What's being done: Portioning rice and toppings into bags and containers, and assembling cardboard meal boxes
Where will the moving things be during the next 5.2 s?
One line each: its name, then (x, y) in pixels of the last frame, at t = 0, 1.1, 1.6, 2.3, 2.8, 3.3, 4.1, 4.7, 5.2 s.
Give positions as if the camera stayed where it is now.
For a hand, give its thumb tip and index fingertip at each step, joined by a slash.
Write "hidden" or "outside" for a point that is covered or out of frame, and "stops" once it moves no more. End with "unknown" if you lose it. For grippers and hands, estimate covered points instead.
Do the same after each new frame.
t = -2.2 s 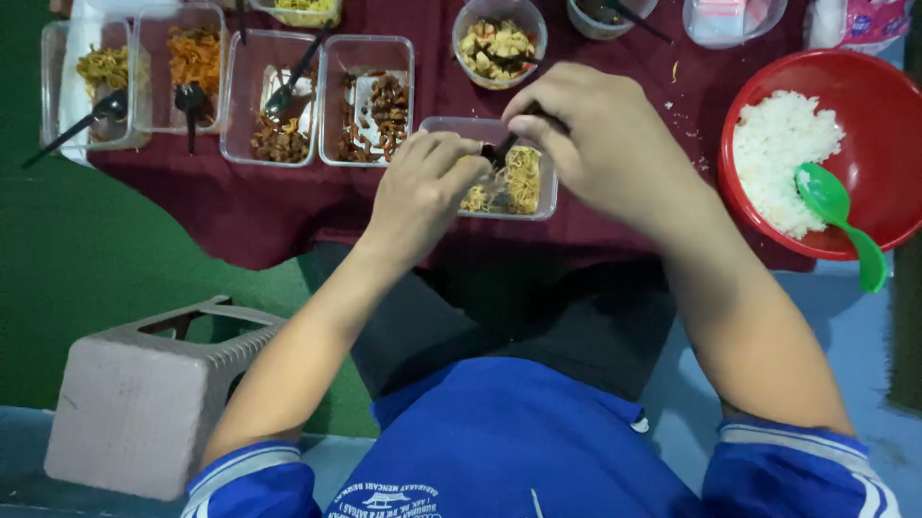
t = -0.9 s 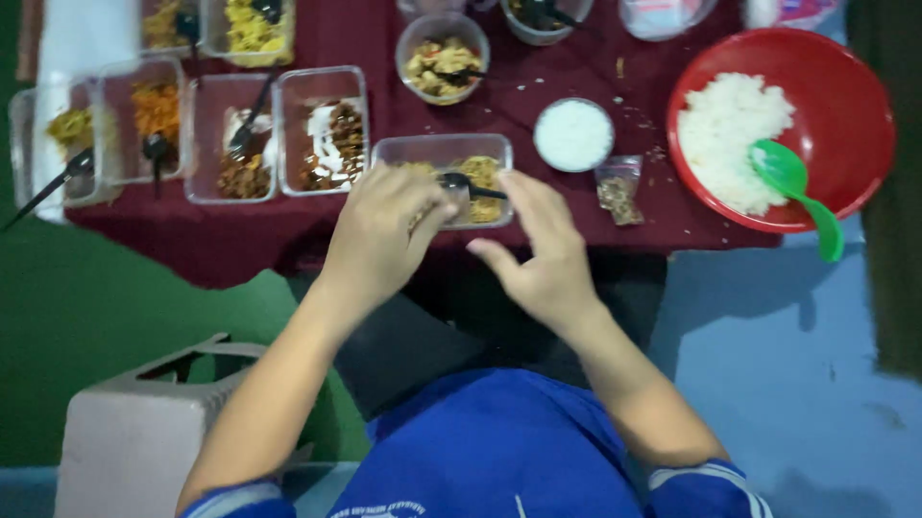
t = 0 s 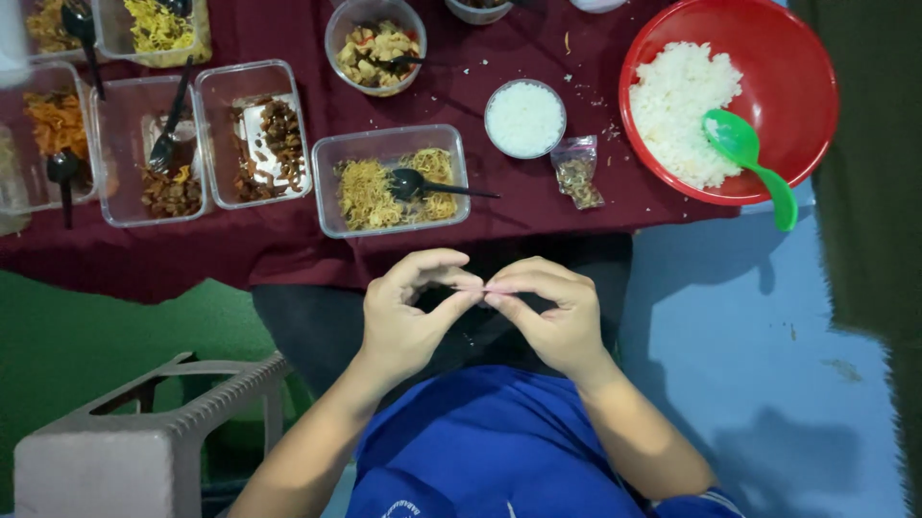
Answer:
black plastic spoon: (421, 186) (421, 186) (421, 186) (421, 186) (352, 135) outside outside stops
clear rectangular tub of fried noodles: (392, 180) (392, 180) (392, 180) (399, 184) (329, 141) outside outside stops
small zip bag of fried noodles: hidden (528, 256) (546, 196) (546, 186) stops
left hand: (478, 290)/(469, 257) (442, 255)/(426, 241) (389, 239)/(373, 229) (325, 184)/(327, 179) (287, 201)/(281, 206) (214, 45)/(207, 56) (283, 55)/(246, 45) (416, 125)/(405, 102) (562, 199)/(537, 188)
right hand: (486, 293)/(487, 291) (555, 234)/(549, 233) (554, 172)/(555, 162) (521, 214)/(526, 200) (440, 196)/(447, 150) (490, 198)/(498, 159) (560, 174)/(575, 139) (598, 180)/(619, 153) (568, 185)/(590, 165)

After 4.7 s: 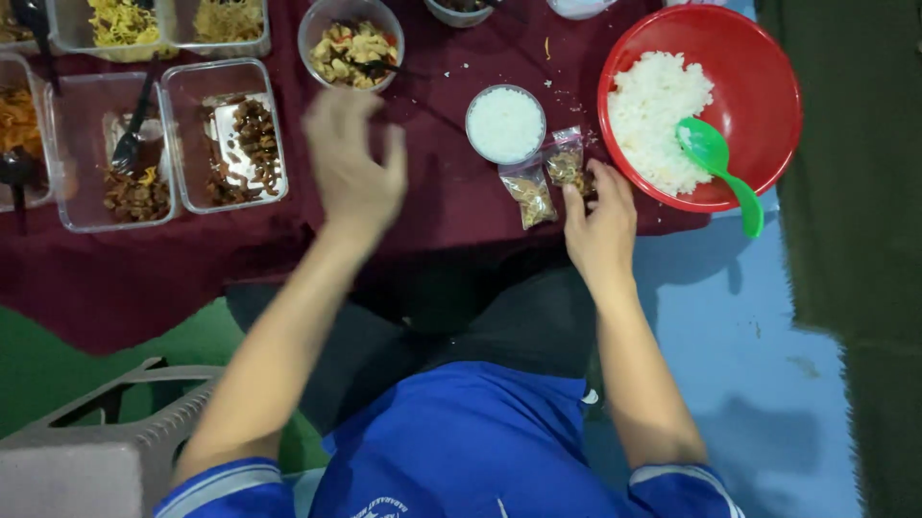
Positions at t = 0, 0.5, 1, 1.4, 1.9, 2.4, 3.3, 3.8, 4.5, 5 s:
small zip bag of fried noodles: (529, 193) (525, 186) (468, 193) (425, 208) (361, 197) (376, 200) outside outside outside outside
small zip bag of brown topping: (566, 163) (561, 169) (532, 207) (466, 208) (398, 196) (419, 199) outside outside outside outside
small clear round plastic cup: (506, 125) (506, 125) (506, 125) (506, 125) (495, 125) (513, 184) outside outside outside outside
round portion of white rice: (506, 124) (506, 124) (506, 124) (506, 124) (495, 123) (513, 181) outside outside outside outside
left hand: (390, 131)/(378, 108) (537, 205)/(512, 193) (468, 191)/(469, 190) (464, 220)/(441, 195) (389, 197)/(372, 178) (348, 179)/(391, 174) outside outside outside outside
right hand: (572, 186)/(592, 160) (543, 190)/(564, 170) (549, 194)/(542, 188) (469, 196)/(473, 186) (463, 159)/(527, 93) (475, 228)/(556, 152) outside outside outside outside

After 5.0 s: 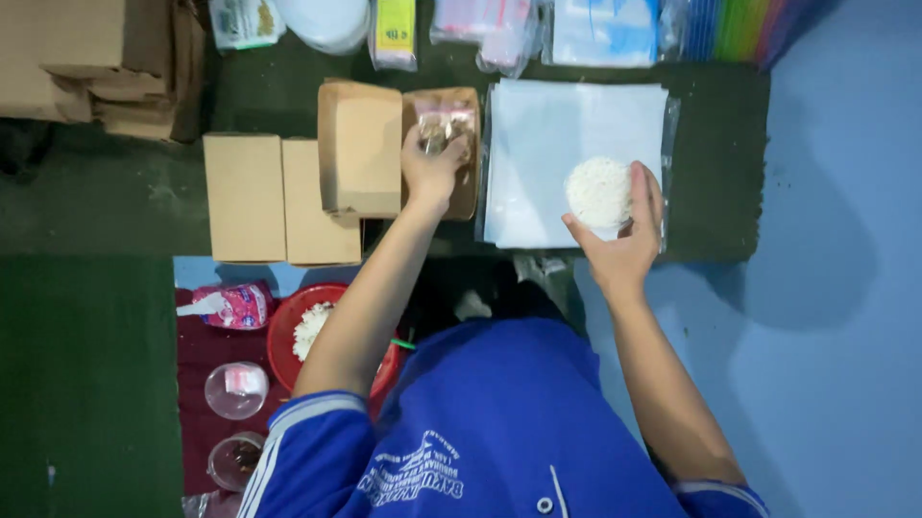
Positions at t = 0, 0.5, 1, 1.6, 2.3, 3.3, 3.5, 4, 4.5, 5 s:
small clear round plastic cup: (601, 196) (606, 187) (603, 188) (630, 186) (584, 158) (569, 160) stops
round portion of white rice: (599, 193) (605, 185) (601, 186) (629, 183) (583, 158) (569, 160) stops
left hand: (461, 138)/(433, 123) (446, 138)/(436, 118) (465, 169)/(459, 134) (525, 259)/(532, 222) (523, 253)/(524, 216) (522, 254)/(525, 215) (518, 255)/(523, 214) (516, 256)/(523, 214) (558, 214)/(543, 164) (555, 218)/(544, 154)
right hand: (563, 216)/(637, 169) (570, 212)/(636, 157) (568, 213)/(643, 159) (612, 213)/(658, 174) (565, 177)/(594, 130) (546, 192)/(569, 147) (550, 181)/(586, 124) (551, 187)/(578, 124) (575, 176)/(609, 132) (553, 195)/(581, 143)

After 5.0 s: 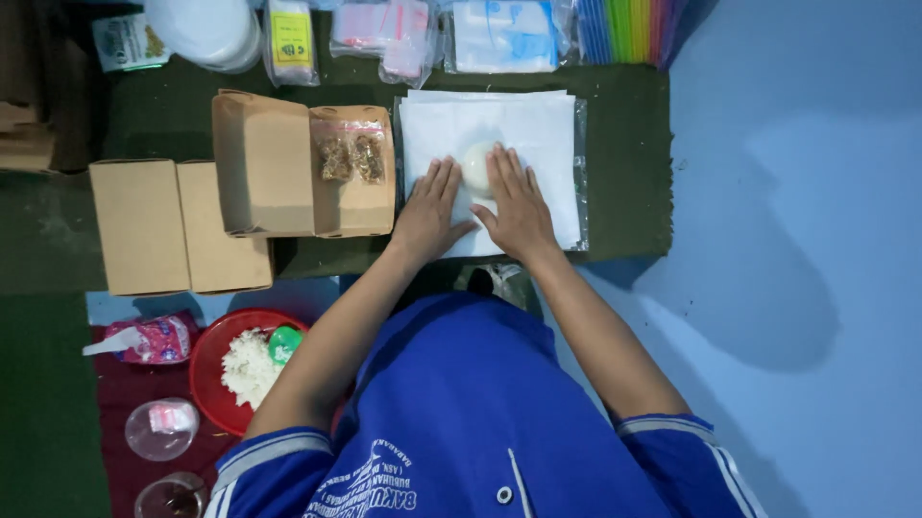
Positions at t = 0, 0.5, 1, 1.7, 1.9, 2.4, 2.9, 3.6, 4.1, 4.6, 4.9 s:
small clear round plastic cup: (483, 170) (478, 170) (478, 172) (479, 169) (477, 170) (476, 170) (599, 179) (616, 177) stops
white wrapping paper sheet: (490, 174) (490, 174) (490, 174) (490, 174) (490, 174) (490, 174) (490, 174) (490, 174) (486, 159) stops
left hand: (475, 229)/(457, 167) (471, 233)/(456, 172) (473, 232)/(456, 172) (470, 233)/(453, 172) (470, 233)/(452, 170) (470, 234)/(451, 168) (472, 267)/(473, 224) (452, 250)/(450, 252) (458, 224)/(452, 221) (449, 151)/(443, 158) (448, 154)/(442, 161)
right hand: (467, 207)/(487, 155) (463, 203)/(482, 154) (465, 203)/(483, 155) (468, 204)/(482, 141) (470, 201)/(484, 142) (472, 197)/(481, 137) (594, 172)/(648, 146) (547, 235)/(573, 198) (524, 217)/(518, 214) (519, 149)/(521, 147) (510, 158)/(504, 163)

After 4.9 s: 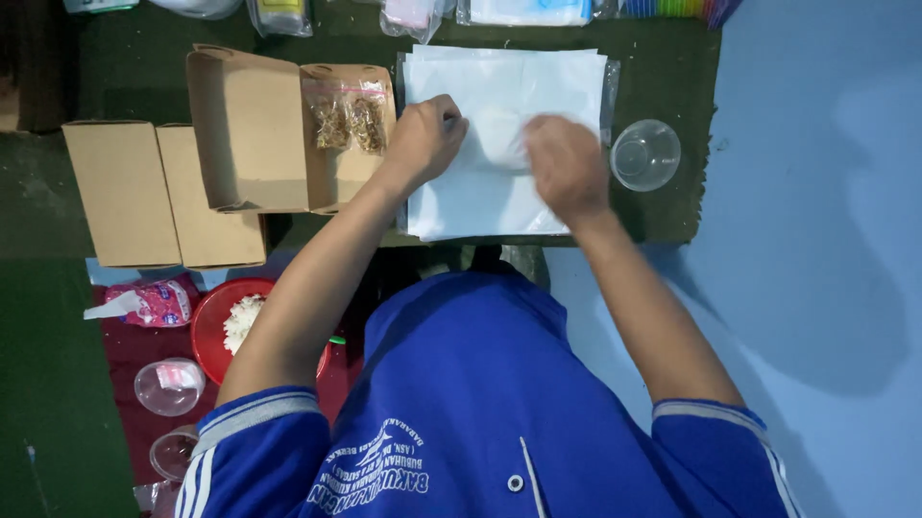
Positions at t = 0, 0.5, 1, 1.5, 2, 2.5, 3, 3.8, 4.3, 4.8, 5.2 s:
white wrapping paper sheet: (503, 127) (506, 125) (504, 122) (503, 136) (493, 132) (487, 135) (483, 138) (481, 139) (495, 144) (510, 136) (509, 137)
left hand: (460, 122)/(454, 128) (479, 88)/(485, 62) (496, 83)/(489, 85) (488, 130)/(494, 126) (476, 98)/(473, 94) (449, 122)/(453, 116) (463, 138)/(433, 116) (475, 131)/(443, 105) (512, 125)/(502, 124) (504, 142)/(509, 121) (518, 181)/(505, 142)
right hand: (530, 136)/(523, 140) (490, 190)/(493, 139) (495, 184)/(494, 136) (509, 145)/(515, 102) (508, 154)/(507, 126) (520, 154)/(504, 132) (508, 156)/(502, 134) (506, 158)/(499, 141) (507, 157)/(506, 152) (512, 110)/(522, 101) (516, 107)/(525, 125)

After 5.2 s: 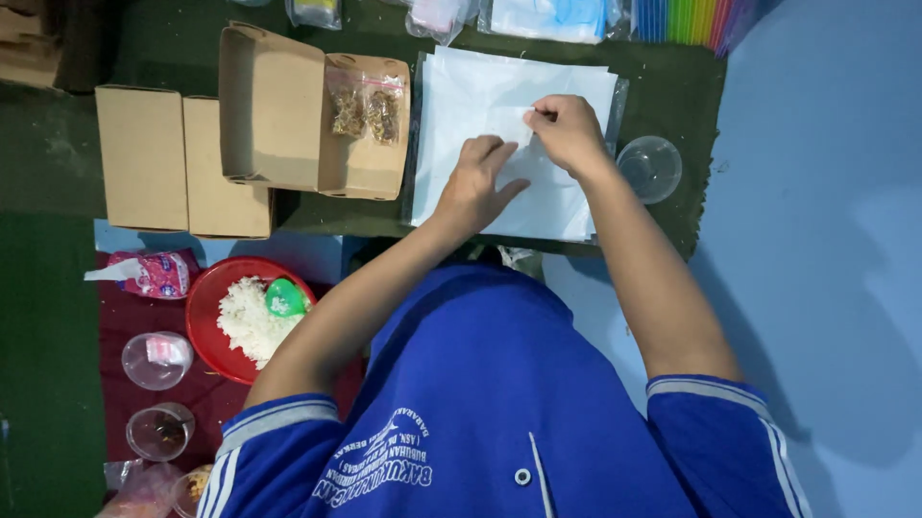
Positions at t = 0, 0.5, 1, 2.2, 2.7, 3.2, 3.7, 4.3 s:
white wrapping paper sheet: (519, 144) (519, 146) (523, 145) (537, 148) stops
left hand: (523, 183)/(514, 143) (516, 180)/(508, 188) (525, 167)/(506, 118) (507, 184)/(530, 161) stops
right hand: (528, 112)/(534, 130) (536, 114)/(536, 128) (533, 116)/(530, 125) (560, 124)/(571, 119) (570, 149)/(581, 132) (564, 135)/(593, 138) (549, 146)/(597, 139) (551, 153)/(575, 143)

